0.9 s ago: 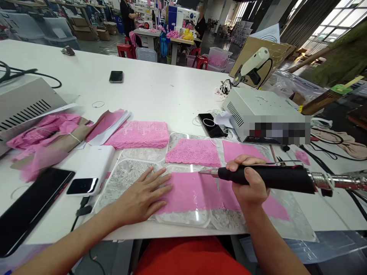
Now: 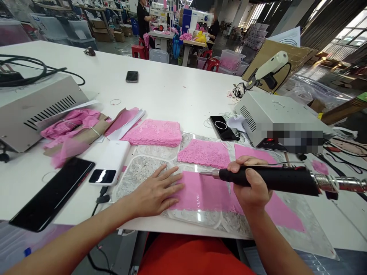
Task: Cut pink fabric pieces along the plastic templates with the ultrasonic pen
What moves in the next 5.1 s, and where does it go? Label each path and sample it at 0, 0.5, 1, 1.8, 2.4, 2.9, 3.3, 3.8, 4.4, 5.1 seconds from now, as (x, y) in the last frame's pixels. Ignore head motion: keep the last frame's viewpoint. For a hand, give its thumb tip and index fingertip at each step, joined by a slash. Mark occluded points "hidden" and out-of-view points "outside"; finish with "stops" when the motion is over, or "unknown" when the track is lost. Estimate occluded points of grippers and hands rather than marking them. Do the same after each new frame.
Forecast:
black ultrasonic pen: (274, 180) (249, 181) (244, 181) (237, 187) (225, 196) (233, 192) (355, 198) outside (337, 182) (332, 181)
left hand: (177, 198)/(185, 187) (166, 219)/(176, 206) (164, 223)/(175, 209) (161, 229)/(170, 214) (162, 234)/(170, 218) (159, 231)/(171, 218) (187, 214)/(198, 209) (235, 212)/(241, 210) (239, 212)/(244, 202) (238, 213)/(244, 203)
right hand: (247, 171)/(248, 166) (225, 173)/(225, 167) (221, 173)/(221, 168) (215, 180)/(214, 175) (206, 192)/(204, 183) (213, 187)/(209, 178) (324, 186)/(319, 178) (331, 184)/(326, 177) (304, 170)/(301, 166) (300, 169)/(299, 167)

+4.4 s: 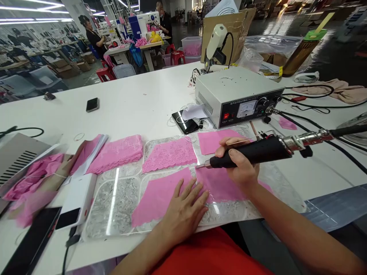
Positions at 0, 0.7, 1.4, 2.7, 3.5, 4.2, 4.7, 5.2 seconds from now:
black ultrasonic pen: (255, 153) (252, 153) (258, 158) (255, 161) (259, 162) (284, 156) (277, 156) (286, 154)
left hand: (205, 206)/(209, 194) (205, 207)/(209, 195) (203, 215)/(208, 201) (204, 216)/(207, 202) (202, 218)/(207, 206) (197, 205)/(203, 191) unknown
right hand: (230, 150)/(229, 146) (227, 150)/(228, 148) (236, 158)/(232, 154) (236, 161)/(231, 156) (240, 166)/(234, 160) (257, 155)/(254, 150) (251, 153)/(250, 148) (258, 151)/(257, 147)

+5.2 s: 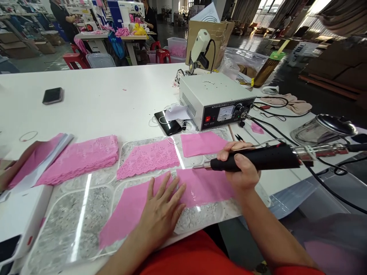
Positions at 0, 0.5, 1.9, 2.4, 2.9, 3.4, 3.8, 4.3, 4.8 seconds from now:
black ultrasonic pen: (259, 159) (279, 161) (296, 160) (320, 169) (321, 169) (343, 182) (338, 178) outside outside
right hand: (236, 156)/(235, 151) (252, 157)/(252, 152) (266, 154)/(267, 153) (284, 163)/(282, 160) (287, 163)/(285, 160) (301, 172)/(298, 168) (296, 169)/(295, 166) (331, 181)/(326, 176) (325, 184)/(325, 180)

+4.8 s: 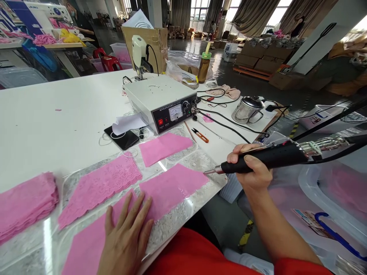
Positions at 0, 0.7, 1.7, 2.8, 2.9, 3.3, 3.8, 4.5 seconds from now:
black ultrasonic pen: (266, 157) (270, 161) (226, 167) stops
layered pink fabric panel: (91, 243) (91, 243) (91, 243) outside outside outside outside hidden
layered pink fabric panel: (171, 188) (171, 188) (122, 236) (111, 252) (111, 250) (96, 255) outside outside
left hand: (145, 221)/(152, 199) (160, 222)/(171, 207) (83, 261)/(96, 243) outside outside outside outside (71, 227)/(76, 230)
right hand: (245, 157)/(244, 154) (258, 157)/(258, 154) (204, 218)/(201, 211) (151, 242)/(138, 246) (150, 241)/(138, 245) (126, 235)/(138, 236) (13, 186)/(17, 190) (117, 198)/(114, 195)

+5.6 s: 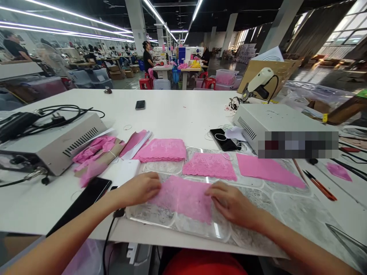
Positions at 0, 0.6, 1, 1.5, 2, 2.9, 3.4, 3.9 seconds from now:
pink lace piece: hidden (209, 163) (209, 164) (208, 164) (206, 162) (263, 204) stops
plain pink fabric piece: (268, 170) (268, 170) (268, 170) (268, 170) (268, 170) (268, 170) (267, 164) (259, 163)
left hand: (159, 188)/(159, 194) (190, 173)/(188, 169) (190, 172)/(190, 167) (189, 171)/(187, 165) (216, 166)/(208, 163) (236, 213)/(249, 215) (251, 169)/(249, 163) unknown
right hand: (213, 195)/(203, 195) (204, 173)/(198, 173) (193, 174)/(193, 171) (194, 163)/(194, 167) (214, 153)/(215, 152) (314, 228)/(320, 236) (282, 177)/(278, 175) (275, 174)/(269, 171)

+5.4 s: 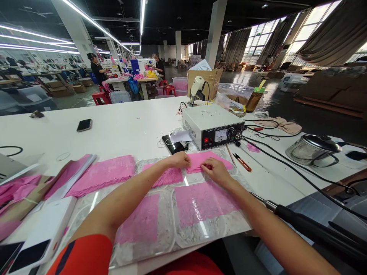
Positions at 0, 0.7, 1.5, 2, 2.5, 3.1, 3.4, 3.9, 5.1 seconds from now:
pink lace piece: (139, 221) (139, 221) (139, 221) (139, 221) (139, 221) (139, 221) (139, 221) (139, 221) (150, 218)
plain pink fabric piece: (202, 160) (203, 159) (205, 160) (205, 160) (204, 160) (208, 196) (209, 199) (207, 196) (199, 207)
left hand: (194, 167)/(193, 163) (198, 166)/(195, 159) (196, 165)/(195, 161) (196, 167)/(195, 169) (200, 162)/(201, 157) (193, 209)/(191, 218) (194, 218)/(189, 225) (195, 212)/(198, 216) (129, 220)/(127, 222)
right hand: (202, 166)/(201, 169) (203, 164)/(204, 168) (204, 163)/(205, 167) (203, 163)/(203, 167) (208, 163)/(206, 163) (229, 200)/(224, 202) (231, 203)/(224, 203) (226, 208)/(220, 200) (153, 199)/(149, 201)

